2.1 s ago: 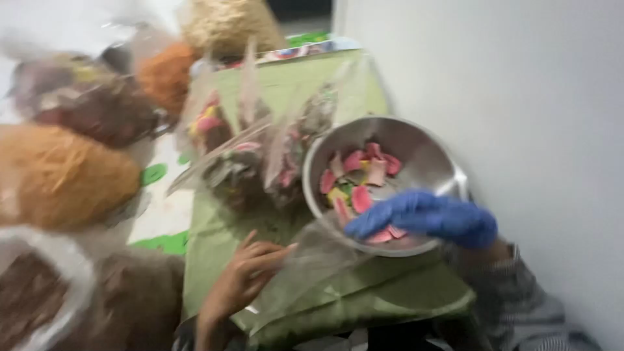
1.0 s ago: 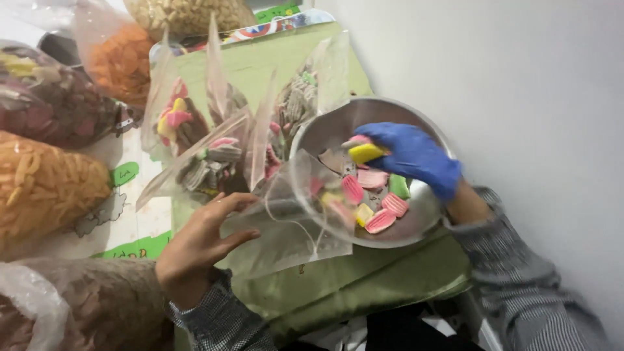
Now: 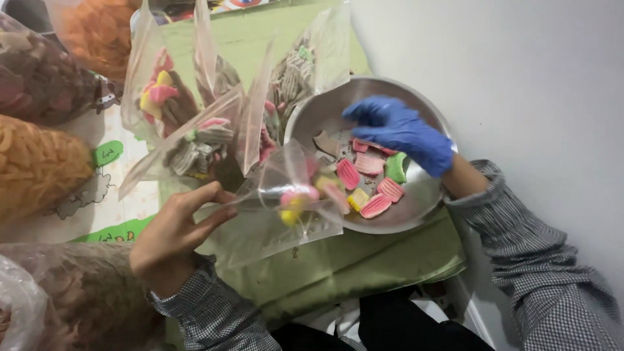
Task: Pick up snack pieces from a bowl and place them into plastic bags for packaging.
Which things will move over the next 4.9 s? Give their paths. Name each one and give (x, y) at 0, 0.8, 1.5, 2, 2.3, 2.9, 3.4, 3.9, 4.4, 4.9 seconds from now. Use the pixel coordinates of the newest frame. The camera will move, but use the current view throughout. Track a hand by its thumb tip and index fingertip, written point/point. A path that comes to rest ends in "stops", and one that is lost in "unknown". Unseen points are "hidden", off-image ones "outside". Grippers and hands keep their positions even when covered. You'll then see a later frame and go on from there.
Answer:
pink and yellow snack pieces: (293, 205) (229, 235) (237, 240) (239, 240) (237, 241) (235, 238) (232, 238) hidden hidden hidden
pink ridged snack piece: hidden (346, 173) (350, 168) (341, 168) (263, 234) (254, 230) (251, 229) (248, 233) (243, 238) (238, 240)
pink and cream snack pieces: hidden hidden hidden hidden hidden hidden (362, 183) (363, 174) (346, 179) (296, 208)
left hand: (233, 215)/(231, 208) (229, 218)/(225, 215) (242, 221)/(236, 219) (241, 222)/(238, 220) (240, 222)/(237, 220) (242, 220)/(237, 218) (239, 220)/(238, 219) (240, 224)/(236, 221) (240, 225)/(235, 222) (244, 221)/(228, 219)
right hand: (349, 136)/(344, 118) (351, 172)/(340, 158) (353, 160)/(346, 150) (340, 157)/(345, 158) (341, 135)/(349, 143) (385, 166)/(363, 164) (362, 183)/(340, 177) (360, 191)/(360, 169) (343, 196)/(337, 158) (333, 200)/(326, 171)

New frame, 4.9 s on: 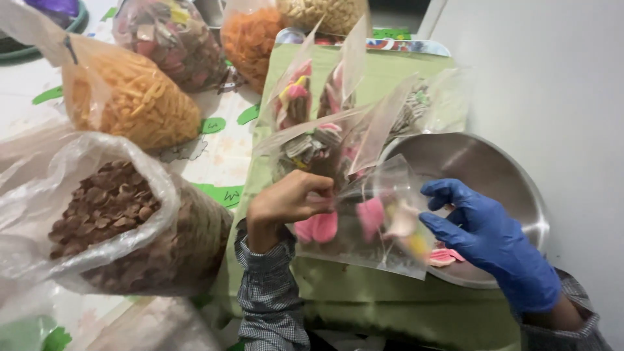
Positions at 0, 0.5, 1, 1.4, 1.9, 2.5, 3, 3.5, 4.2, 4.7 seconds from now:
clear zip bag: (366, 219) (366, 223) (368, 224) (366, 223) (369, 224) (374, 224) (375, 227) stops
pink and cream snack pieces: (383, 218) (324, 226) (326, 228) (326, 227) (336, 229) (339, 230) (340, 231) (335, 232) stops
handful of multicolored snack pieces: hidden hidden hidden hidden (409, 215) (486, 181) (482, 206) (456, 218) (432, 226) (389, 236)
left hand: (334, 212)/(323, 204) (327, 207)/(320, 201) (331, 208)/(328, 203) (334, 211)/(329, 204) (333, 217)/(331, 209) (334, 216)/(332, 212) (333, 218)/(331, 216) stops
right hand: (424, 222)/(425, 196) (411, 204)/(407, 185) (401, 228)/(393, 206) (398, 236)/(388, 212) (409, 240)/(393, 208) (471, 180)/(491, 152) (456, 209)/(501, 165) (411, 225)/(441, 183) (413, 242)/(449, 182) (429, 216)/(444, 182)

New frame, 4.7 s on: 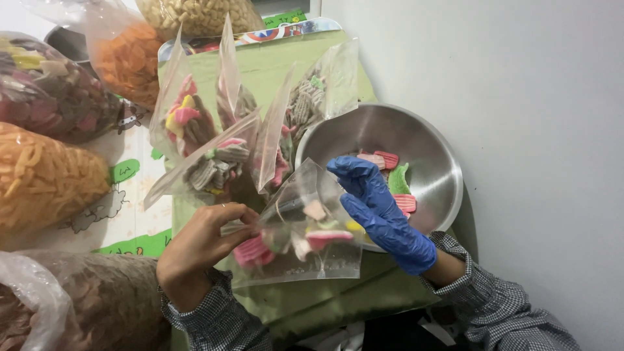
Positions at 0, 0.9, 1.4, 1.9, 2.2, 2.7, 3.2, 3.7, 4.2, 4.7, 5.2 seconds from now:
clear zip bag: (299, 230) (299, 231) (299, 231) (295, 230) (283, 234) (289, 243) stops
handful of multicolored snack pieces: (314, 230) (315, 231) (314, 232) (313, 231) (298, 235) (304, 244) (310, 246) stops
yellow and red-striped snack pieces: (384, 224) (384, 224) (384, 224) (384, 224) (384, 224) (384, 224) (384, 224) (384, 224) (384, 224) (377, 232) (369, 230)
left hand: (257, 234)/(254, 233) (255, 235)/(254, 232) (257, 235)/(254, 234) (250, 236)/(249, 232) (232, 246)/(236, 230) (230, 249)/(234, 237) (235, 247)/(240, 239) (240, 246)/(243, 239) stops
right hand: (340, 199)/(344, 162) (361, 239)/(353, 214) (353, 226)/(346, 210) (363, 198)/(359, 186) (376, 156)/(374, 149) (349, 194)/(344, 184) (349, 214)/(341, 210) (373, 235)/(351, 220) (362, 239)/(344, 228) (358, 233)/(340, 229) (379, 239)/(350, 233)

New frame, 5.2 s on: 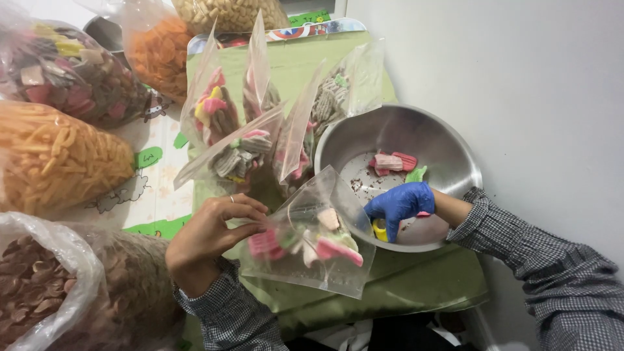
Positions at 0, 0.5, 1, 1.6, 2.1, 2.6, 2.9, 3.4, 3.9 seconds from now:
clear zip bag: (310, 237) (311, 236) (311, 237) (313, 238) (312, 231) (312, 231) (308, 232) (307, 223) (312, 229)
yellow and red-striped snack pieces: (385, 229) (387, 229) (376, 218) (371, 204) (350, 209) (332, 217) (351, 213) (334, 204) (322, 220)
right hand: (394, 240)/(365, 231) (392, 242)/(371, 232) (377, 228)/(362, 216) (376, 222)/(378, 188) (345, 220)/(340, 205) (353, 206)/(339, 206) (366, 223)/(360, 209) (348, 213)/(348, 215) (340, 217)/(335, 212)

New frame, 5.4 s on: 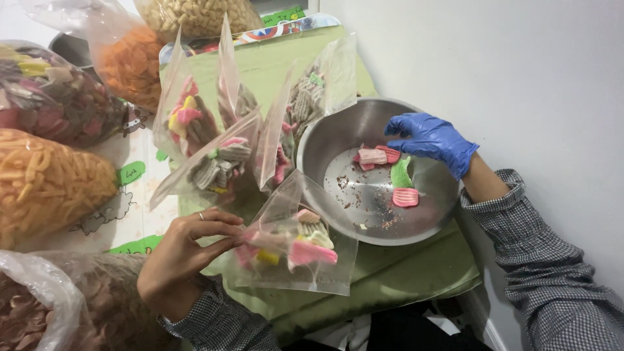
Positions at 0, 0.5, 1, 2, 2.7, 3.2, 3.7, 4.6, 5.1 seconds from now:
bunch of pink and pale snack pieces: (375, 157) (375, 157) (375, 157) (369, 156) (367, 162) (367, 166) (366, 168) (385, 150) (368, 203)
right hand: (389, 145)/(388, 133) (387, 145)/(388, 132) (382, 149)/(383, 134) (378, 170)/(359, 134) (379, 169)/(357, 157) (368, 174)/(359, 166) (367, 175)/(357, 165) (385, 175)/(380, 138) (385, 218)/(379, 187)

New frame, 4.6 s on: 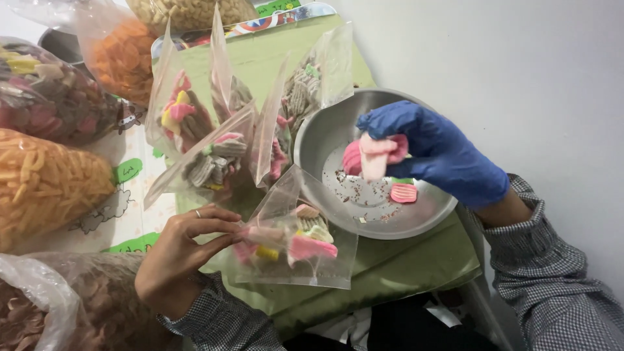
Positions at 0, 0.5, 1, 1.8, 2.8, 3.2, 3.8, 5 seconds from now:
clear zip bag: (296, 235) (296, 234) (296, 234) (297, 234) (294, 241) (326, 238) (302, 226) (303, 227)
bunch of pink and pale snack pieces: (374, 156) (363, 205) (323, 217) (293, 220) (284, 233) (309, 253) (308, 230) (299, 233)
left hand: (240, 242)/(246, 230) (239, 240)/(242, 232) (239, 241)/(245, 231) (243, 242)/(250, 232) (244, 245)/(250, 233) (260, 261)/(266, 221) (261, 230)/(266, 222) (290, 250)/(279, 219)
right hand: (382, 170)/(378, 132) (384, 214)/(376, 183) (338, 225)/(328, 209) (308, 206)/(295, 196) (325, 305)/(320, 263) (334, 224)/(324, 222) (343, 238)/(327, 232) (344, 242)/(334, 231)

